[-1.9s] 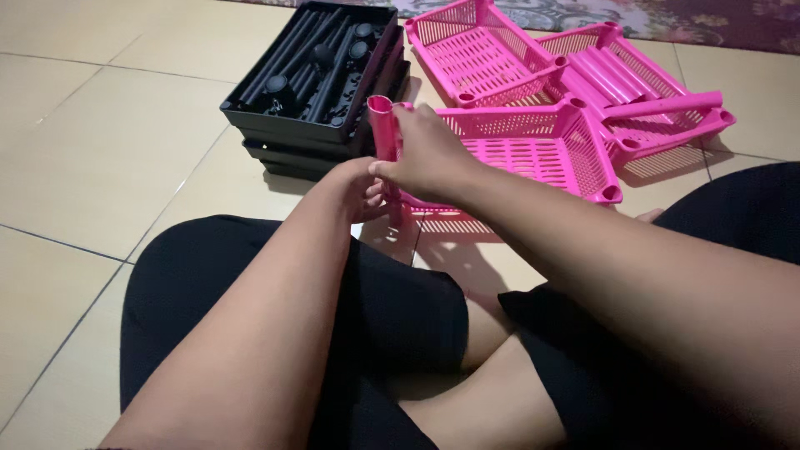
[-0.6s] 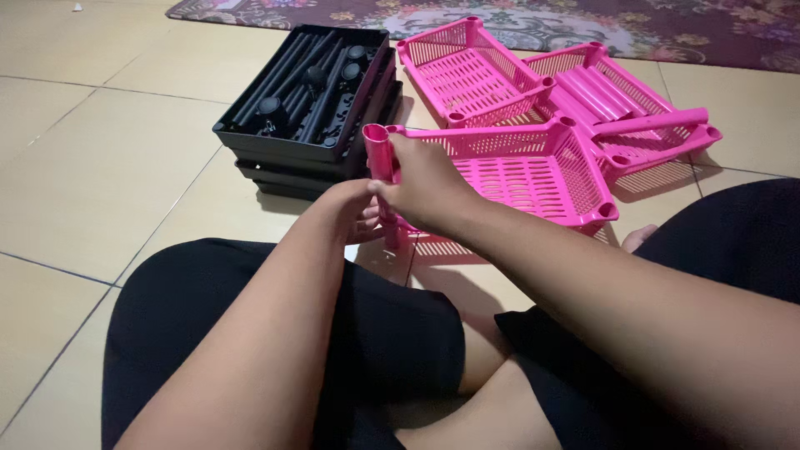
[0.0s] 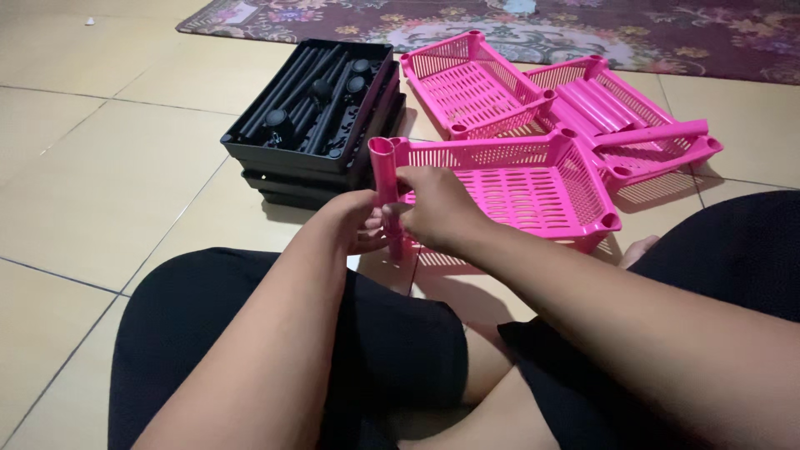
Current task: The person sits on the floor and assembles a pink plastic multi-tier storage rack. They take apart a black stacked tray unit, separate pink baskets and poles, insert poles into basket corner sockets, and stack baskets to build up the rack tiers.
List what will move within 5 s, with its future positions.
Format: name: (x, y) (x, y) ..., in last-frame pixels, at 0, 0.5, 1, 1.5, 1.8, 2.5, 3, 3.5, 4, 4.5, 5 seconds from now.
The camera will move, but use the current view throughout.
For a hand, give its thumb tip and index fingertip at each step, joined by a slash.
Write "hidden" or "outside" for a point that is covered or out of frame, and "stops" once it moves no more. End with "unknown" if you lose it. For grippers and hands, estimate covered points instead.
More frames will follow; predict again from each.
pink plastic pole: (386, 183) (462, 257) stops
pink plastic pole: hidden hidden hidden hidden (591, 116) (439, 234) (461, 222) (473, 188) (427, 135) (402, 155) (392, 151)
left hand: (391, 196)/(386, 212) (387, 191)/(377, 204) (384, 197)/(374, 207) (383, 194)/(375, 207) (382, 195)/(375, 205) (403, 212)/(394, 223) (405, 212)/(403, 227) (387, 206)/(389, 206) (391, 216)/(393, 196) (392, 214)/(400, 201) (393, 211)/(399, 201)
right hand: (389, 211)/(387, 195) (489, 159)/(485, 153) (583, 128)/(574, 153) (573, 144)/(567, 144) (573, 143)/(570, 132) (462, 255)/(461, 241) (471, 227)/(475, 224) (459, 194)/(473, 185) (413, 141)/(409, 135) (391, 180)/(398, 164) (381, 181)/(398, 165)

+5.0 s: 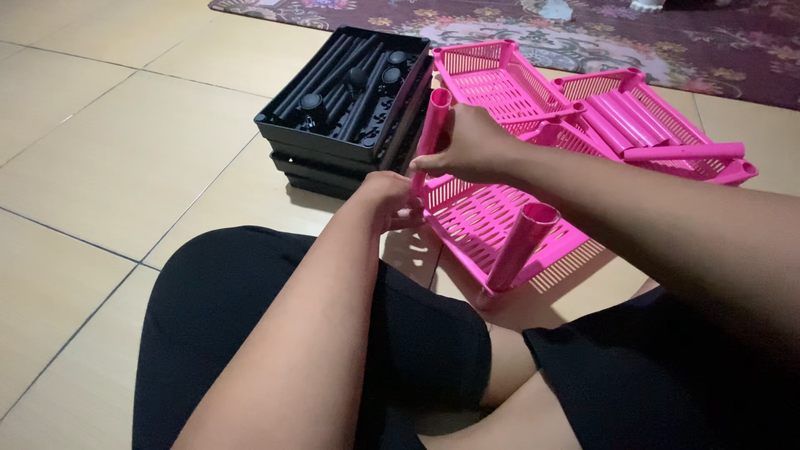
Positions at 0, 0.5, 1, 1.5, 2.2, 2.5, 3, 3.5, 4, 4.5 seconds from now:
pink slotted basket with legs: (528, 204) (527, 203) (531, 202) (539, 205) (536, 198) (540, 201) (539, 195) (534, 192) (524, 193) (515, 193)
pink plastic pole: (429, 140) (424, 140) (420, 142) (421, 146) (418, 136) (421, 137) (419, 133) (414, 127) (523, 54) (523, 54)
left hand: (420, 201)/(427, 192) (428, 195)/(426, 191) (423, 189)/(430, 190) (411, 154)/(432, 174) (429, 159)/(425, 160) (429, 163)/(425, 159) (424, 168)/(416, 161) (412, 158)/(383, 160) (435, 193)/(445, 248) (407, 190)/(419, 206)
right hand: (417, 169)/(434, 155) (411, 171)/(428, 155) (442, 181)/(438, 155) (506, 242)/(506, 255) (501, 244)/(503, 248) (504, 245)/(502, 250) (505, 245)/(501, 249) (503, 247)/(500, 247) (544, 251)/(530, 232) (557, 220)/(620, 178)

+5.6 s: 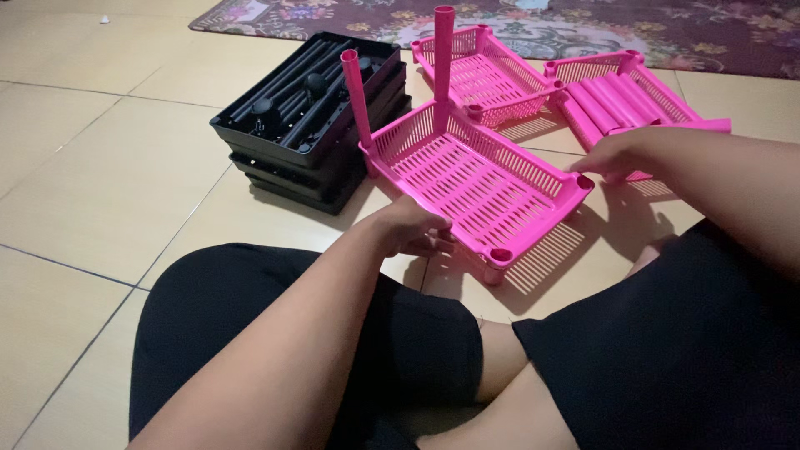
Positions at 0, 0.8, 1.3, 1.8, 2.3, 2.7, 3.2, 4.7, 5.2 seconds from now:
pink slotted basket with legs: (470, 185) (449, 174) stops
pink slotted basket of poles: (629, 117) (613, 171) stops
pink plastic pole: (672, 129) (626, 188) (514, 125) (456, 186) (453, 184) (451, 189) (449, 197) (453, 190) (442, 197)
left hand: (448, 223)/(452, 223) (407, 204)/(416, 207) (424, 213)/(422, 227) (425, 225)/(425, 229) (404, 159)/(412, 182) (427, 221)/(429, 240) (426, 227)/(429, 237) (425, 226)/(427, 246) (430, 221)/(436, 248)
right hand: (565, 170)/(596, 172) (615, 182)/(634, 178) (520, 103)/(515, 125) (450, 176)/(461, 169) (450, 169)/(461, 174) (437, 192)/(451, 181) (434, 205)/(447, 192) (439, 214)/(451, 203) (429, 224)/(438, 207)

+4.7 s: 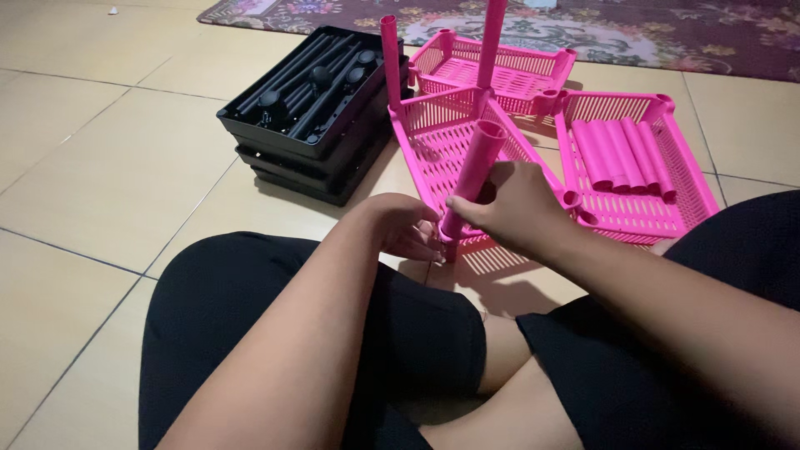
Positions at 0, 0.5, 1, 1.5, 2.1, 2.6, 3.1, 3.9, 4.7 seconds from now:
pink slotted basket with legs: (468, 165) (467, 164) (468, 167) (467, 166) (466, 165) (469, 165) (467, 166) (460, 161) (450, 152)
pink slotted basket of poles: (631, 164) (631, 164) (631, 164) (631, 164) (631, 164) (631, 164) (631, 164) (631, 164) (598, 176)
pink plastic pole: (470, 180) (458, 187) (454, 190) (451, 192) (451, 193) (457, 194) (455, 195) (364, 147) (364, 147)
left hand: (436, 220)/(437, 239) (442, 214)/(447, 241) (444, 219)/(447, 240) (447, 219)/(447, 248) (446, 221)/(444, 247) (453, 222)/(455, 245) (449, 223)/(451, 243) (399, 182)/(404, 204) (406, 209)/(416, 227)
right hand: (454, 204)/(465, 195) (443, 214)/(452, 198) (438, 207)/(449, 197) (435, 211)/(448, 200) (435, 216)/(448, 209) (440, 201)/(469, 198) (440, 199)/(461, 203) (515, 203)/(546, 179) (557, 188)/(569, 191)

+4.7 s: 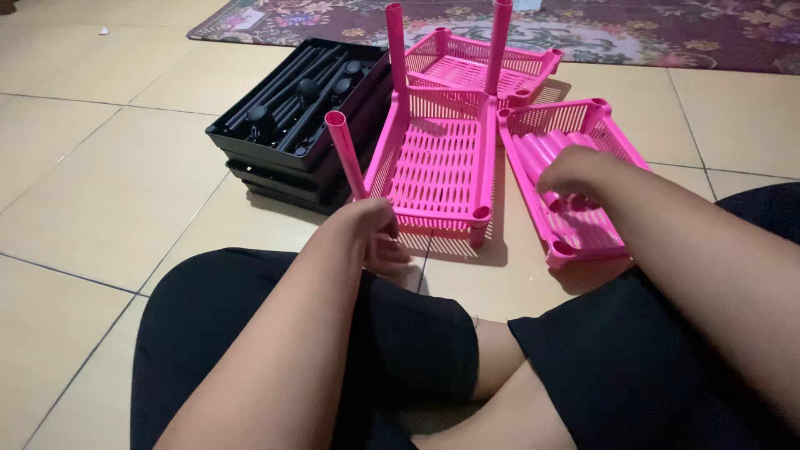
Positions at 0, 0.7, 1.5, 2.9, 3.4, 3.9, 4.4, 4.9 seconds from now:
pink plastic pole: hidden (548, 157) (557, 125) (510, 137) (461, 197) (537, 136) (508, 161) (492, 168)
left hand: (395, 218)/(406, 235) (437, 222)/(442, 240) (466, 218)/(475, 246) (464, 195)/(471, 229) (447, 157)/(467, 189) (456, 185)/(481, 234) (452, 213)/(465, 227) (448, 209)/(462, 222)
right hand: (543, 190)/(555, 192) (534, 189)/(541, 192) (492, 172)/(492, 167) (473, 183)/(488, 188) (467, 171)/(471, 211) (487, 178)/(488, 169) (478, 199)/(489, 194) (463, 189)/(485, 181)

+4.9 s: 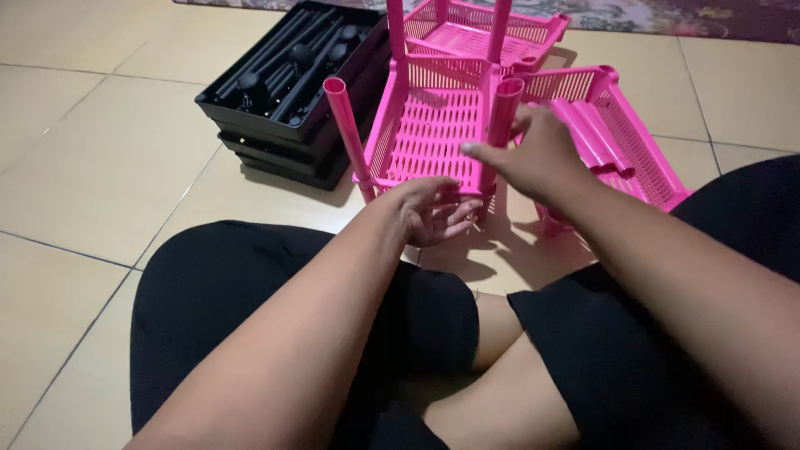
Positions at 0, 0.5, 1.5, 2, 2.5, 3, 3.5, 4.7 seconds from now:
pink slotted basket of poles: (592, 145) (592, 145) (592, 145) (592, 145) (592, 145) (590, 142) (592, 140) (633, 139)
pink plastic pole: (499, 132) (493, 133) (493, 134) (493, 134) (464, 135) (464, 135) (437, 149) (515, 142)
left hand: (450, 179)/(465, 193) (446, 181)/(457, 192) (444, 181)/(458, 189) (445, 183)/(459, 192) (416, 180)/(421, 197) (502, 97)/(468, 108) (452, 133)/(441, 126) (509, 40)/(502, 95)
right hand: (467, 156)/(490, 149) (471, 164)/(498, 145) (469, 158)/(490, 153) (469, 158)/(488, 151) (512, 167)/(506, 153) (559, 167)/(570, 160) (511, 166)/(524, 162) (535, 30)/(537, 62)

